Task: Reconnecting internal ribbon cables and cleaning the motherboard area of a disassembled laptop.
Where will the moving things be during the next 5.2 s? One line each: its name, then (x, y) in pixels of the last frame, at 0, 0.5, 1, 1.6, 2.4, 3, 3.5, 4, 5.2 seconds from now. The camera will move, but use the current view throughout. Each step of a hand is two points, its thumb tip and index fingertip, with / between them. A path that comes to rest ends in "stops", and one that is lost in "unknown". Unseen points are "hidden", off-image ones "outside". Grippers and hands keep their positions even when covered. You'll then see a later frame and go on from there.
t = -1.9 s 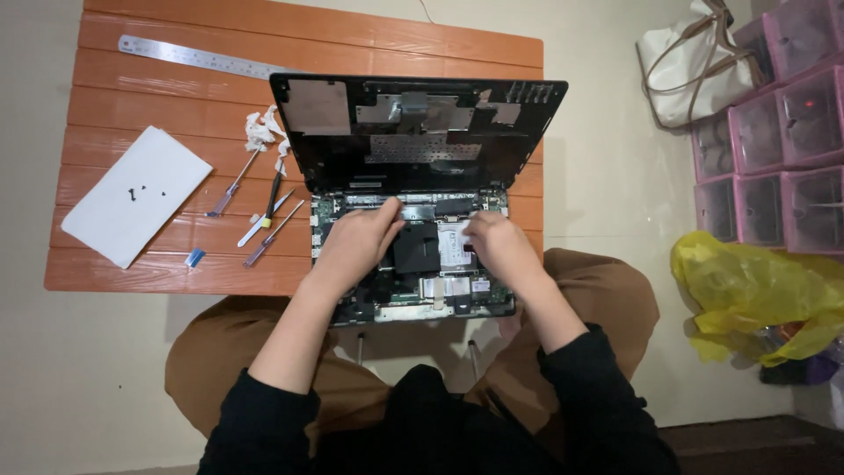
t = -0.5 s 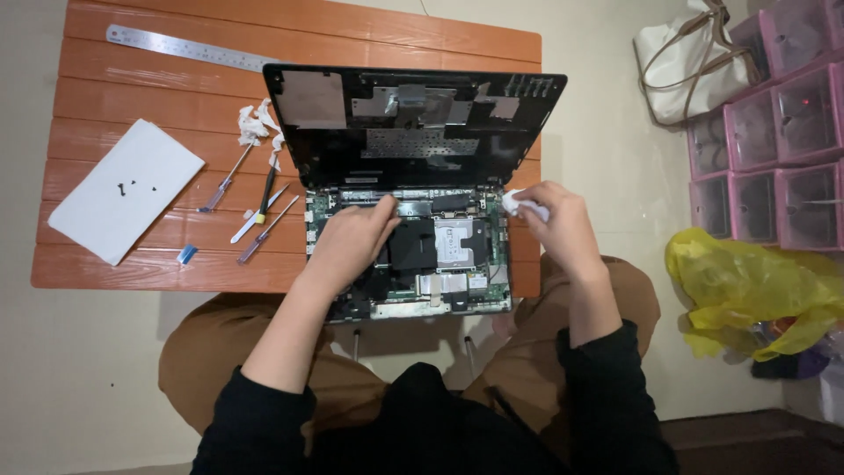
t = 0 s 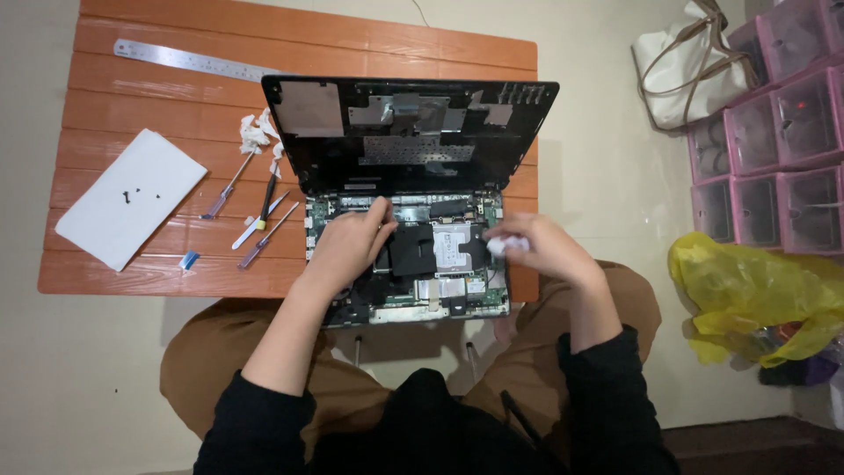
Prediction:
crumpled white cleaning tissue: (502, 245) (471, 291) (461, 303) (454, 304) (450, 305) (451, 305) (475, 256) (464, 256) (466, 256)
left hand: (392, 227)/(383, 221) (396, 223)/(389, 216) (390, 217)/(385, 213) (397, 222)/(395, 214) (419, 238)/(411, 232) (411, 237)/(405, 230) (405, 239)/(400, 228) stops
right hand: (508, 248)/(496, 233) (479, 296)/(442, 239) (467, 308)/(427, 244) (459, 313)/(424, 244) (453, 315)/(425, 248) (456, 314)/(424, 246) (481, 269)/(458, 244) (469, 262)/(463, 261) (473, 261)/(465, 261)

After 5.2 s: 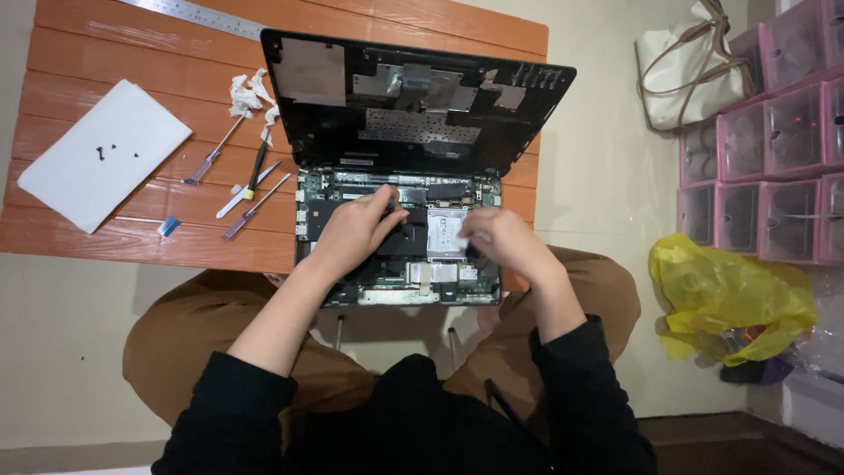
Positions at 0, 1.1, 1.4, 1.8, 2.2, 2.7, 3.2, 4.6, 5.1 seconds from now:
crumpled white cleaning tissue: (464, 239) (458, 232) (473, 228) (465, 235) (474, 220) (456, 191) (464, 277) (433, 302) (436, 298)
left hand: (400, 215)/(393, 203) (401, 217)/(395, 205) (402, 218)/(397, 206) (403, 216)/(398, 205) (412, 230)/(417, 220) (417, 231)/(430, 213) (412, 220)/(415, 209) (398, 216)/(404, 221) (400, 234)/(401, 232)
right hand: (471, 245)/(462, 244) (466, 229)/(458, 214) (481, 236)/(476, 220) (469, 242)/(460, 231) (486, 223)/(481, 218) (469, 201)/(463, 189) (469, 277)/(449, 218) (436, 290)/(427, 224) (442, 287)/(434, 224)

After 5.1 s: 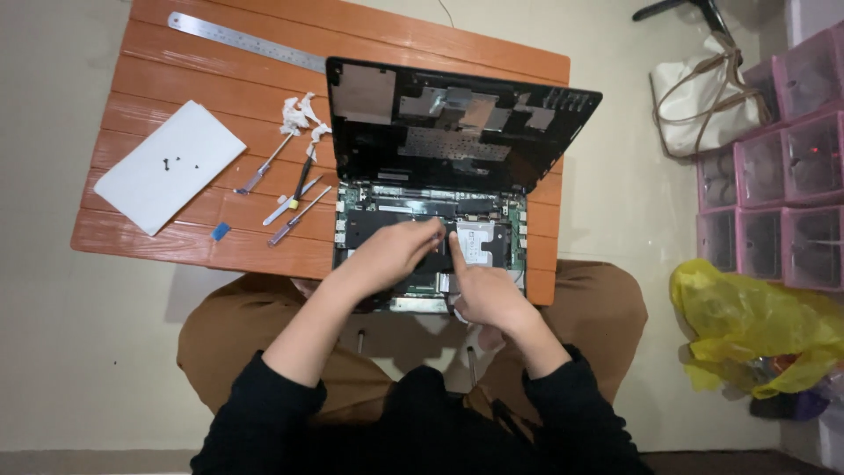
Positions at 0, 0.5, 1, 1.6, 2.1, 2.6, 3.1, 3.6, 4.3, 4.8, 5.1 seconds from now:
crumpled white cleaning tissue: (462, 309) (502, 229) (373, 184) (418, 187) (418, 188) (388, 185) (482, 192) (387, 184) (517, 217) (468, 205) (460, 200)
left hand: (433, 244)/(434, 243) (434, 251)/(455, 246) (429, 253)/(454, 250) (427, 259)/(453, 247) (419, 258)/(453, 250) (416, 263)/(444, 254) (423, 254)/(451, 244) (426, 256)/(447, 247) (432, 248)/(450, 240) (431, 250)/(452, 243) (430, 252)/(456, 239)
right hand: (467, 299)/(460, 238) (511, 228)/(494, 221) (385, 189)/(377, 185) (429, 193)/(426, 191) (432, 204)/(428, 203) (403, 201)/(399, 198) (488, 206)/(484, 207) (396, 194)/(394, 196) (530, 211)/(521, 196) (476, 202)/(477, 189) (457, 204)/(460, 190)

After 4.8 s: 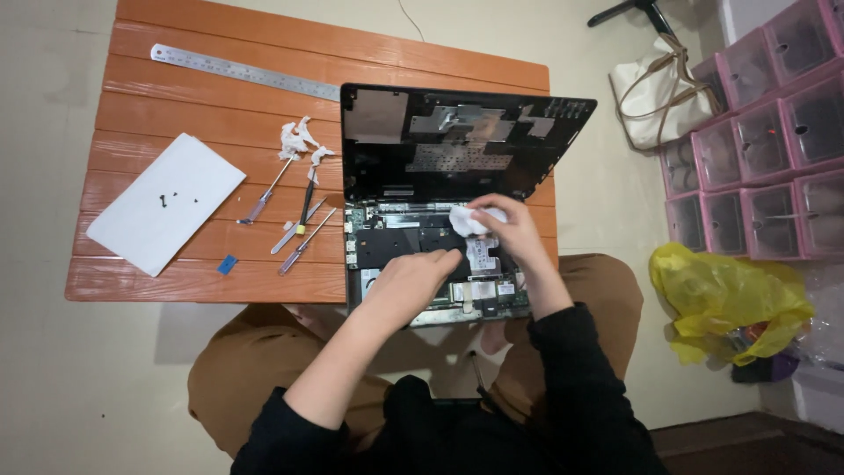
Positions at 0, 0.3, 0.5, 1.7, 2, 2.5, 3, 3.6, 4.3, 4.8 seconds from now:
crumpled white cleaning tissue: (467, 219) (459, 215) (460, 217) (380, 200) (426, 199) (526, 203) (482, 199) (438, 197) (467, 195) (535, 160)
right hand: (474, 215)/(474, 202) (457, 219)/(458, 205) (451, 229)/(456, 208) (387, 205)/(384, 205) (434, 209)/(429, 208) (526, 206)/(524, 203) (487, 205)/(483, 206) (450, 206)/(445, 208) (470, 199)/(468, 206) (537, 173)/(534, 167)

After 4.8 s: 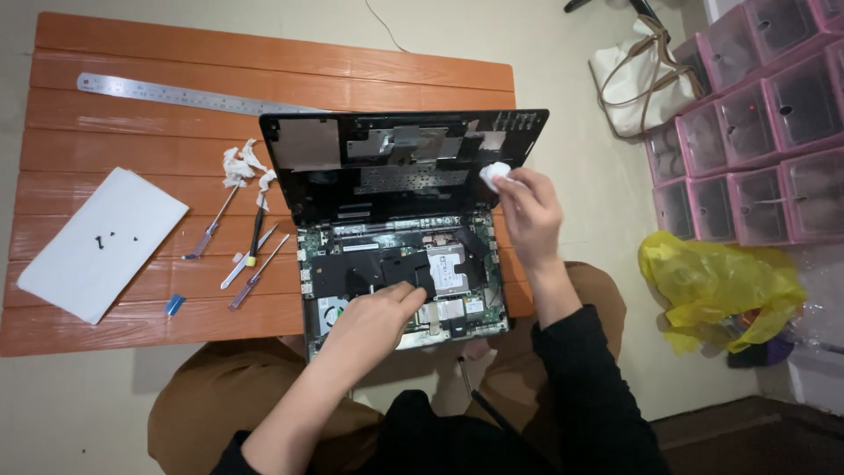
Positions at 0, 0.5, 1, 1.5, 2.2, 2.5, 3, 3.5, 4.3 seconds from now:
crumpled white cleaning tissue: (494, 174) (499, 176) (477, 174) (477, 170) (416, 197) (420, 179) (385, 192) (343, 177) (309, 175)
left hand: (406, 306)/(424, 294) (405, 303)/(426, 293) (406, 298)/(427, 286) (404, 299)/(427, 283) (406, 295)/(431, 285) (409, 293)/(430, 287) (412, 290)/(427, 288) (411, 284)/(426, 285) (422, 281)/(431, 282)
right hand: (497, 187)/(493, 181) (505, 187)/(500, 183) (486, 187)/(480, 183) (481, 181)/(475, 178) (425, 202)/(424, 206) (427, 198)/(422, 197) (392, 209)/(389, 210) (351, 194)/(353, 193) (310, 192)/(311, 188)

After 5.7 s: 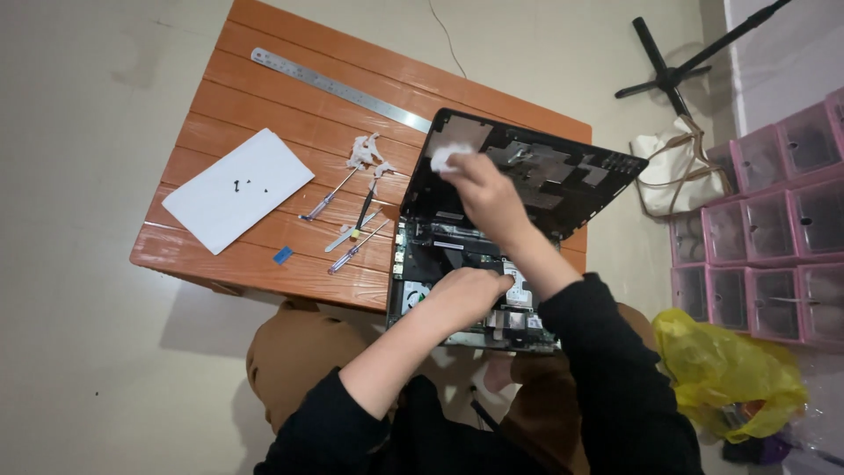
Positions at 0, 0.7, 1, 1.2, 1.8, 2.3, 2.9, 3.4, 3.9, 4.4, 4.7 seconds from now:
crumpled white cleaning tissue: (448, 158) (554, 267) (623, 259) (602, 253) (589, 251) (564, 242) (590, 244) (577, 232) (579, 231) (573, 225) (573, 225)
right hand: (454, 172)/(451, 175) (574, 266)/(575, 260) (633, 260)/(633, 252) (615, 251)/(621, 241) (589, 254)/(597, 234) (569, 241)/(572, 231) (605, 245)/(600, 226) (584, 233)/(586, 221) (579, 228)/(580, 221) (577, 228)/(579, 216) (581, 227)/(579, 214)

